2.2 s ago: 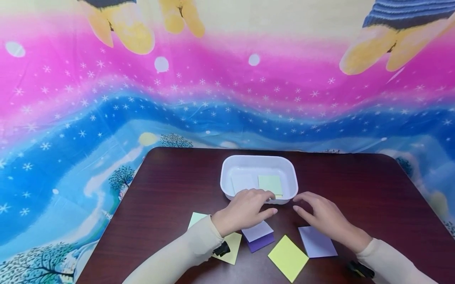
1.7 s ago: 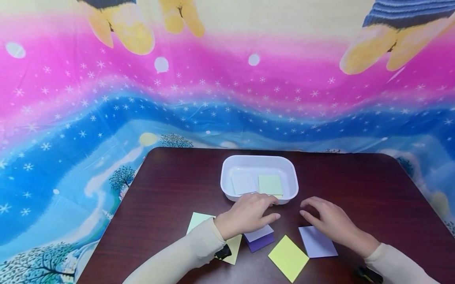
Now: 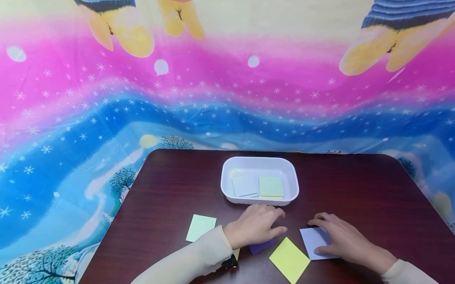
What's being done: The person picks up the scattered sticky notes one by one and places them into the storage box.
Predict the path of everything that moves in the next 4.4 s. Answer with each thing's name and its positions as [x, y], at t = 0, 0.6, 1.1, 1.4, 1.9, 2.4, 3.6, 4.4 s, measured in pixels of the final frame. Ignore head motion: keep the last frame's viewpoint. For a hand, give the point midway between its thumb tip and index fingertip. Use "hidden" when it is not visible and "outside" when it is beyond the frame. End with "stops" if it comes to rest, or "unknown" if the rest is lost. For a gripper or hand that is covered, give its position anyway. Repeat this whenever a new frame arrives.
flat lavender sticky note pad: [318, 244] [318, 244] [319, 243] [320, 243] [320, 244] [320, 244] [317, 232] [311, 227]
left hand: [288, 224] [288, 230] [289, 231] [289, 231] [289, 232] [289, 231] [291, 222] [287, 213]
right hand: [314, 241] [315, 244] [315, 243] [315, 240] [314, 234] [312, 237] [310, 227] [306, 220]

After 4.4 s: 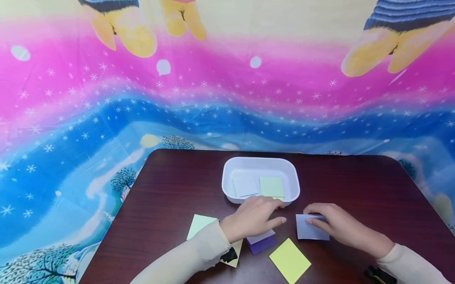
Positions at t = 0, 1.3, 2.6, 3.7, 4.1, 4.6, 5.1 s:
flat lavender sticky note pad: [312, 227] [307, 216] [298, 199] [288, 186] [282, 183] [277, 184] [271, 186]
left hand: [288, 213] [279, 204] [273, 195] [267, 188] [264, 185] [262, 185] [260, 185]
right hand: [307, 220] [303, 209] [296, 193] [287, 179] [282, 177] [276, 178] [269, 180]

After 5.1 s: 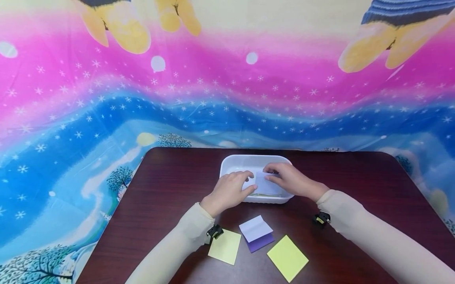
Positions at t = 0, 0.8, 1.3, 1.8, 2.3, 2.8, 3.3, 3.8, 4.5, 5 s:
left hand: [258, 183] [256, 182] [256, 182] [257, 182] [257, 182] [257, 183] [255, 186] [255, 188] [254, 194] [252, 197]
right hand: [267, 178] [262, 180] [263, 178] [264, 176] [263, 176] [263, 179] [263, 183] [261, 186] [260, 197] [260, 201]

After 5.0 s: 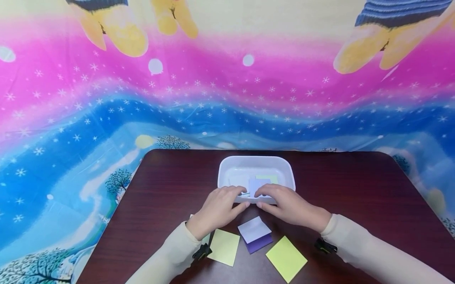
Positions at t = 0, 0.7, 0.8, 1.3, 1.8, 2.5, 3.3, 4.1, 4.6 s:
mint green sticky note pad: [192, 218] [192, 218] [192, 218] [192, 218] [192, 218] [192, 218] [192, 218] [197, 228] [194, 226]
left hand: [250, 198] [246, 202] [245, 203] [238, 207] [232, 207] [226, 210] [217, 214] [210, 229] [208, 230]
right hand: [258, 202] [256, 212] [255, 214] [252, 219] [249, 223] [245, 227] [242, 228] stops

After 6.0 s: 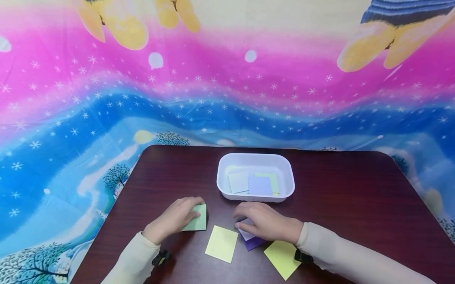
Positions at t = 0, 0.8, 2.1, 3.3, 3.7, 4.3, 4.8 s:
mint green sticky note pad: [194, 217] [193, 208] [195, 197] [204, 190] [211, 185] [218, 181] [226, 178]
left hand: [203, 211] [202, 201] [204, 192] [214, 184] [220, 180] [227, 174] [234, 173]
right hand: [237, 223] [233, 218] [232, 210] [239, 204] [241, 203] [246, 200] [248, 199]

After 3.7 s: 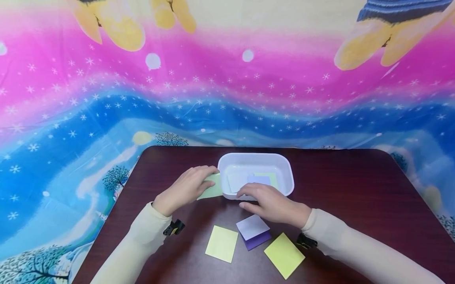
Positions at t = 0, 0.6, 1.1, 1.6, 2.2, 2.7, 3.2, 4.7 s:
mint green sticky note pad: [210, 185] [217, 181] [224, 178] [231, 175] [238, 174] [240, 177] [240, 182] [239, 185]
left hand: [219, 180] [226, 174] [233, 173] [240, 170] [247, 168] [250, 173] [251, 178] [252, 172]
right hand: [240, 203] [245, 200] [247, 198] [250, 196] stops

